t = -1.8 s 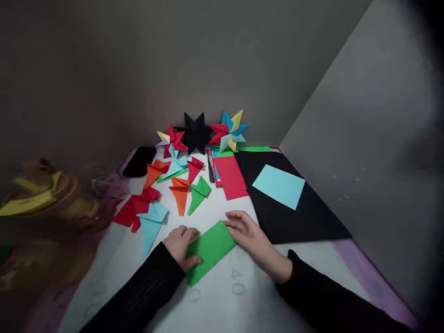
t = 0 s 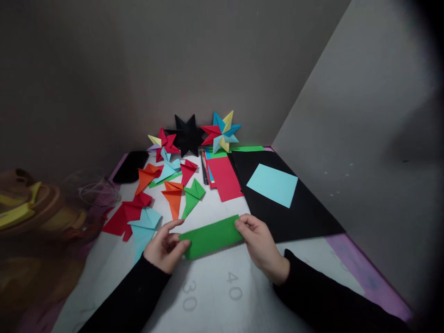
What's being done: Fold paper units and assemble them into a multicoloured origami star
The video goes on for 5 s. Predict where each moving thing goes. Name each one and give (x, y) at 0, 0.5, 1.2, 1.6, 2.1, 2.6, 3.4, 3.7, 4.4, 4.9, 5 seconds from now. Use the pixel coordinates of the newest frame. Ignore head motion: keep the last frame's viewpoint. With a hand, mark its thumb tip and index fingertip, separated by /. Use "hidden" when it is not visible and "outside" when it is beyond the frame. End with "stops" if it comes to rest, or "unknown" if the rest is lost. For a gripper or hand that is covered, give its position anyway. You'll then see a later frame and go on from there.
green paper sheet: (212, 238) (212, 238) (213, 238) (213, 239) (215, 240) (213, 242) (203, 246) (205, 245) stops
left hand: (189, 240)/(182, 222) (188, 239)/(182, 222) (186, 237)/(186, 230) (186, 239)/(188, 231) (185, 239)/(189, 234) (182, 239)/(181, 248) (176, 244)/(178, 241) (190, 243)/(198, 242) (193, 254)/(201, 237) (194, 286)/(200, 238) (195, 285)/(200, 238)
right hand: (235, 221)/(238, 230) (234, 223)/(238, 232) (235, 223)/(239, 231) (237, 221)/(239, 230) (238, 220)/(240, 230) (232, 222)/(236, 230) (210, 292)/(201, 256) (211, 287)/(203, 261) (189, 304)/(184, 283) (224, 263)/(218, 255) (232, 257)/(225, 248)

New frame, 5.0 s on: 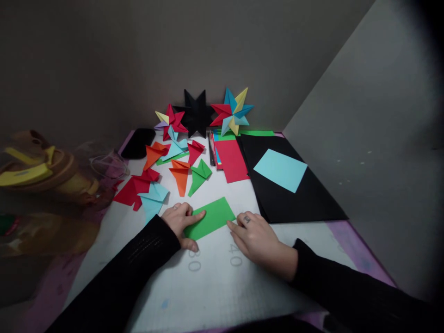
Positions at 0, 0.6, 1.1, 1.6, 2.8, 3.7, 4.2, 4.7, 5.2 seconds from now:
green paper sheet: (210, 217) (209, 218) (209, 219) (207, 218) (216, 220) (215, 210) (215, 210) (212, 207) (210, 206)
left hand: (198, 251)/(204, 213) (198, 253)/(204, 213) (196, 246)/(205, 213) (193, 247)/(203, 213) (183, 213)/(194, 197) (184, 206)/(186, 195) (196, 227)/(206, 228) (206, 233)/(211, 231) (209, 243)/(218, 237)
right hand: (234, 231)/(228, 223) (230, 237)/(225, 226) (201, 260)/(191, 242) (234, 235)/(226, 224) (239, 222)/(234, 223) (225, 232)/(210, 229) (234, 227)/(222, 233) (226, 224)/(223, 228) (223, 209)/(224, 213)

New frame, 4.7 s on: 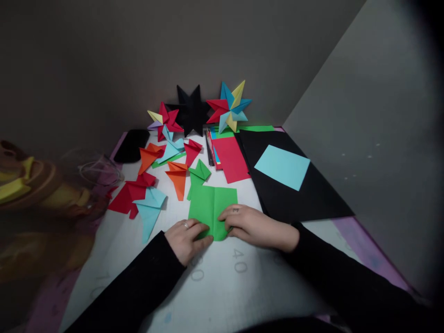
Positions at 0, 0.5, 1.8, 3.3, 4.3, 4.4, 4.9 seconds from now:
left hand: (208, 240)/(213, 236) (212, 250)/(221, 242) (208, 237)/(220, 227) (212, 249)/(217, 244) (218, 261)/(222, 238) stops
right hand: (228, 229)/(226, 234) (225, 213)/(225, 217) (222, 208)/(223, 210) stops

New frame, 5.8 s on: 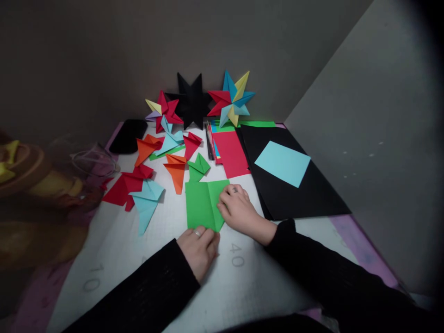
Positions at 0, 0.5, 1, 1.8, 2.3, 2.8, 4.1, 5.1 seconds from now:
green paper sheet: (208, 204) (208, 204) (210, 203) (211, 203) (210, 204) (210, 204) (216, 205) (223, 203)
left hand: (215, 240)/(218, 237) (216, 245)/(221, 233) (218, 252)/(222, 226) (202, 240)/(216, 217) (200, 239)/(215, 216) (214, 252)/(220, 238) (200, 230)/(210, 225) (219, 244)/(220, 226)
right hand: (220, 203)/(222, 205) (220, 203)/(221, 204) (232, 232)/(219, 223) (228, 240)/(222, 239) (233, 237)/(217, 236) (232, 242)/(217, 231) (232, 229)/(214, 217) (230, 230)/(214, 217)

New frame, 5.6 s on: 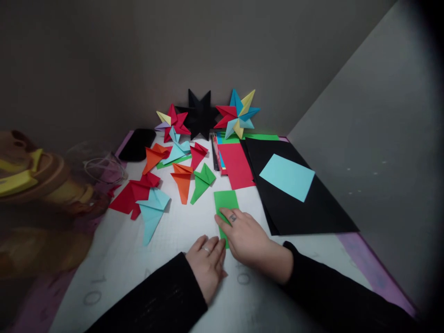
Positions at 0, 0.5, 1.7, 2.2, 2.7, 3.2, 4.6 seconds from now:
green paper sheet: (226, 211) (228, 223) (234, 221) (211, 220) (204, 220) (209, 218) (208, 216)
left hand: (230, 266)/(227, 249) (232, 272)/(227, 252) (210, 240)/(222, 235) (197, 233)/(209, 228) (198, 255)/(199, 249) (208, 232)/(199, 236) (204, 226)/(197, 230)
right hand: (227, 234)/(215, 216) (223, 209)/(213, 191) (254, 228)/(249, 219) (222, 282)/(210, 244) (227, 264)/(214, 250) (232, 271)/(214, 254) (226, 270)/(211, 248)

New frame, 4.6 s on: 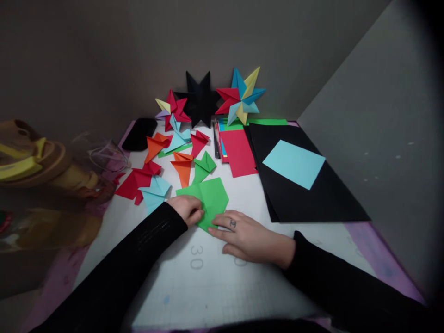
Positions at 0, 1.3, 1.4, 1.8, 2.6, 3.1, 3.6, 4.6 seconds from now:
left hand: (203, 212)/(197, 216) (203, 210)/(197, 215) (203, 209)/(197, 214) (203, 210)/(197, 214) (202, 210)/(197, 214) (203, 210)/(198, 214) (203, 210)/(198, 210) (207, 209)/(200, 207)
right hand: (222, 252)/(209, 232) (225, 249)/(212, 238) (225, 250)/(212, 238) (218, 265)/(205, 225) (216, 266)/(205, 226) (217, 267)/(204, 226) (217, 265)/(204, 225) (218, 258)/(209, 240)

